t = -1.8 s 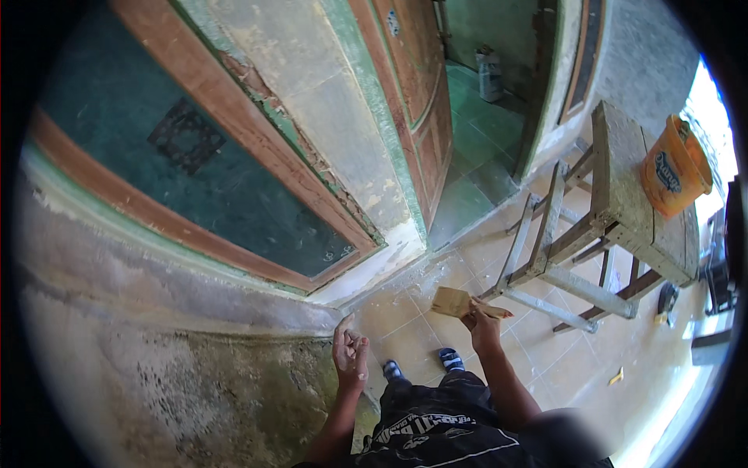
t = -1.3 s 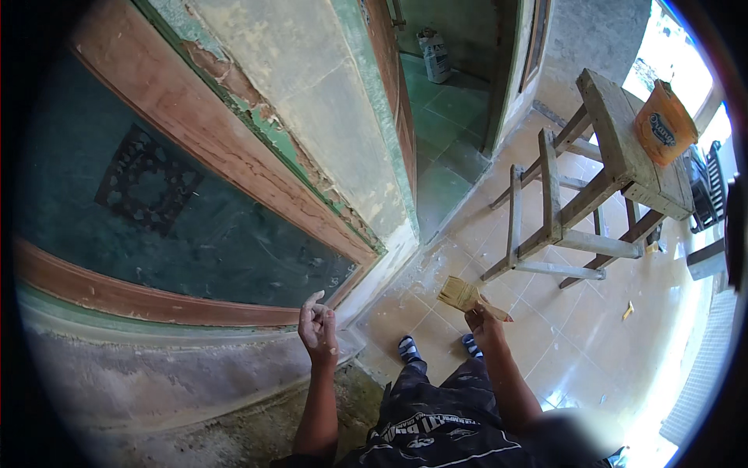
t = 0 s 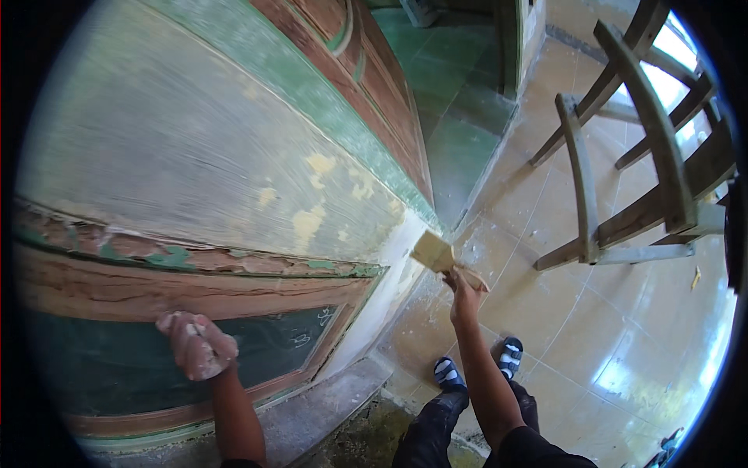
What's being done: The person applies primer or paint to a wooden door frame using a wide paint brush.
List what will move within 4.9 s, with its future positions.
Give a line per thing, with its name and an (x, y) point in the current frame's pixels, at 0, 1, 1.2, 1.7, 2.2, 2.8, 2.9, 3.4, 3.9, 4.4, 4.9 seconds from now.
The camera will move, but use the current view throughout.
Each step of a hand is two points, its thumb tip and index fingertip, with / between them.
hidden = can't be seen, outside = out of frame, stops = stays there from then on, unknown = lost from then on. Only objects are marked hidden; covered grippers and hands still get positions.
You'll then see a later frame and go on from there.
wide wooden paint brush: (445, 260) (410, 270) (426, 276) (412, 267) (393, 276) (400, 267) (414, 268) (408, 263) (402, 275) (427, 270) (400, 261)
left hand: (191, 316)/(203, 339) (174, 310)/(170, 310) (169, 312)/(165, 311) (171, 316)/(168, 316) (171, 321)/(165, 317) (164, 323)/(162, 319) (164, 325)/(163, 320) (170, 324)/(169, 319) (173, 331)/(168, 322) (179, 326)/(177, 319) (179, 322)/(177, 317)
right hand: (455, 270)/(457, 262) (417, 279)/(417, 275) (428, 284)/(429, 280) (415, 279)/(417, 275) (399, 292)/(402, 286) (409, 279)/(409, 275) (423, 279)/(424, 274) (412, 275)/(412, 271) (411, 284)/(412, 281) (424, 280)/(424, 278) (405, 274)/(404, 272)

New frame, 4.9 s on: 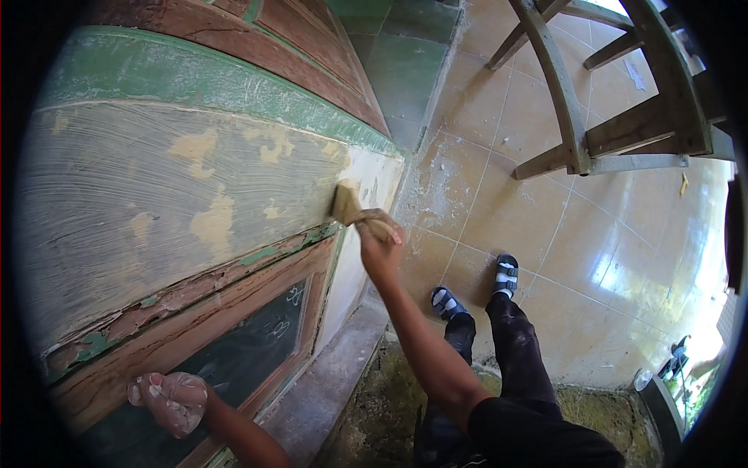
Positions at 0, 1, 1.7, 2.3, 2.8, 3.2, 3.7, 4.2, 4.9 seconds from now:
wide wooden paint brush: (355, 213) (383, 203) (354, 202) (384, 215) (381, 170) hidden outside hidden hidden
left hand: (149, 383)/(144, 379) (150, 388)/(143, 383) (152, 391)/(151, 382) (162, 384)/(167, 396) (233, 436)/(241, 446) outside outside unknown
right hand: (365, 227)/(364, 225) (380, 218)/(379, 213) (362, 217)/(361, 215) (380, 223)/(382, 217) (378, 178)/(376, 172) unknown

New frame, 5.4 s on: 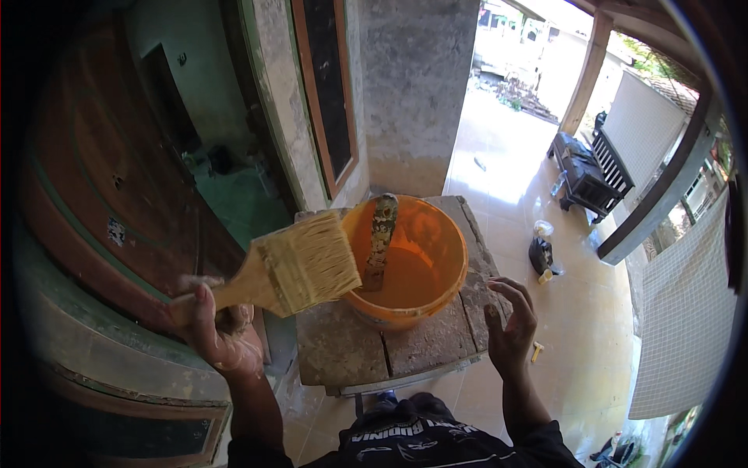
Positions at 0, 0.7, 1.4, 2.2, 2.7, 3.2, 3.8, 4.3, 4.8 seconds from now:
wide wooden paint brush: (264, 278) (384, 240) (362, 244) (255, 339) (249, 395) outside outside (191, 425) (183, 429)
left hand: (197, 291)/(206, 289) (393, 244)/(393, 240) (315, 205)/(313, 226) (175, 319)/(183, 330) (231, 439)/(238, 427) outside outside (207, 457)/(211, 449) (195, 461)/(204, 456)
right hand: (488, 307)/(494, 288) (502, 265)/(501, 252) (514, 256)/(508, 245) (520, 258)/(511, 249) (539, 337)/(533, 330) outside outside/(213, 461) (199, 443)/(199, 419) (215, 429)/(222, 419)

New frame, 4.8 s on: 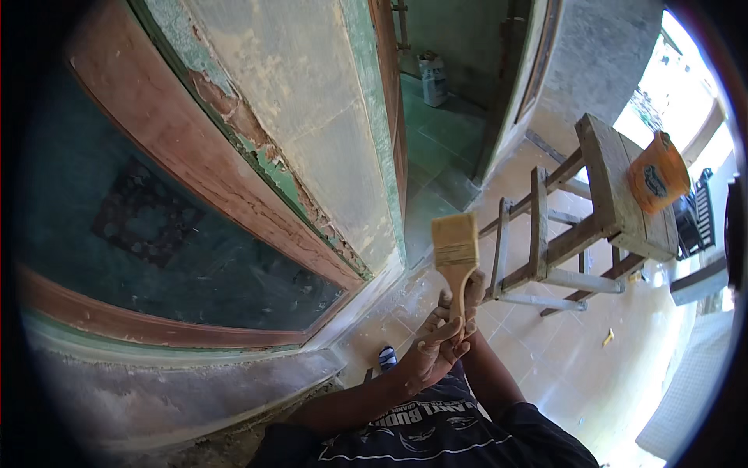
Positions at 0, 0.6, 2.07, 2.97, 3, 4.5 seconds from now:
wide wooden paint brush: (456, 268) (440, 299) (409, 275) (403, 268) (403, 267) (412, 269)
left hand: (459, 318)/(465, 311) (392, 329)/(393, 330) (323, 279)/(324, 273) stops
right hand: (454, 283)/(463, 272) (445, 299)/(444, 295) (407, 277)/(408, 277) (403, 271)/(404, 272) stops

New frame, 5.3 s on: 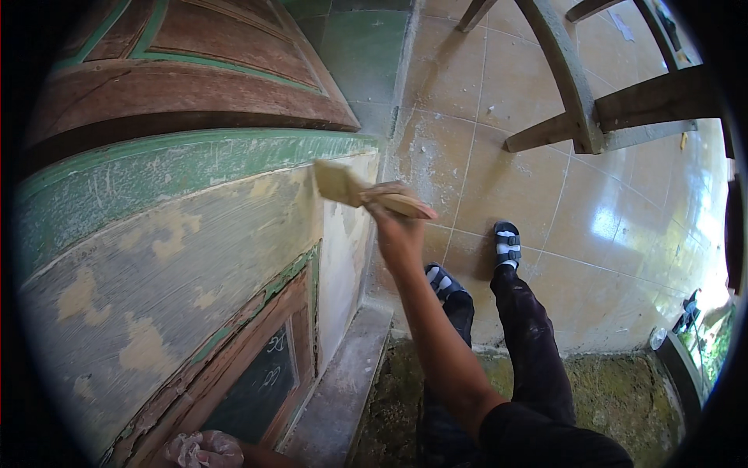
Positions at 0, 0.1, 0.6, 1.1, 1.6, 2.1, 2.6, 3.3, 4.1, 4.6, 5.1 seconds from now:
wide wooden paint brush: (363, 195) (361, 195) (348, 209) (325, 225) (378, 248) (359, 197) (315, 211) (291, 294) (165, 397) outside (271, 300)
left hand: (193, 456)/(185, 447) (194, 454)/(186, 445) (193, 456)/(187, 446) (191, 455)/(186, 447) (193, 455)/(188, 446) (202, 455)/(195, 444) (208, 451)/(207, 443) (207, 451)/(210, 447) (226, 442)/(220, 435) (224, 441)/(215, 440) (220, 439)/(220, 444)
right hand: (361, 203)/(363, 199) (350, 210)/(353, 208) (343, 222)/(347, 220) (336, 232)/(338, 234) (372, 256)/(372, 253) (351, 215)/(354, 210) (308, 228)/(312, 224) (292, 303)/(292, 296) (184, 428)/(172, 427) unknown

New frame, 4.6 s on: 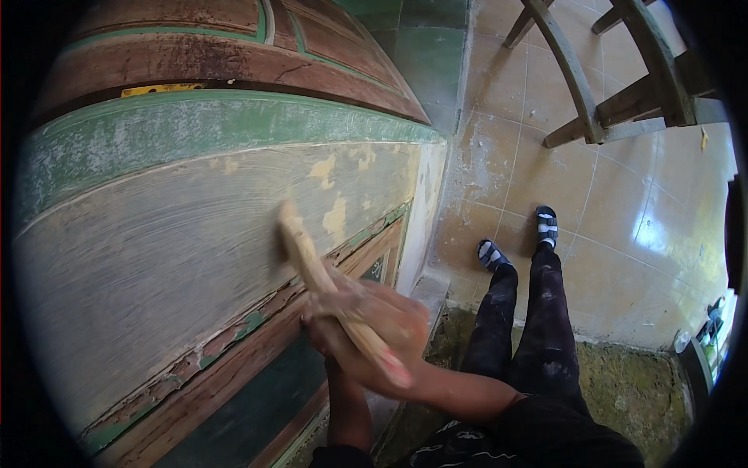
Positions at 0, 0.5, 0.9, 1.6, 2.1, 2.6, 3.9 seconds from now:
wide wooden paint brush: (324, 284) (418, 201) (368, 224) (422, 210) (310, 236) (171, 192) (435, 189)
left hand: (350, 315)/(341, 317) (348, 313)/(347, 317) (346, 328)/(345, 331) (337, 359)/(336, 360) (336, 375)/(336, 376) (334, 389)/(331, 388) (409, 359)/(407, 360)
right hand: (334, 310)/(333, 305) (429, 211)/(433, 203) (391, 232)/(391, 216) (434, 218)/(434, 209) (337, 251)/(342, 229) (233, 201)/(245, 173) (443, 199)/(442, 195)

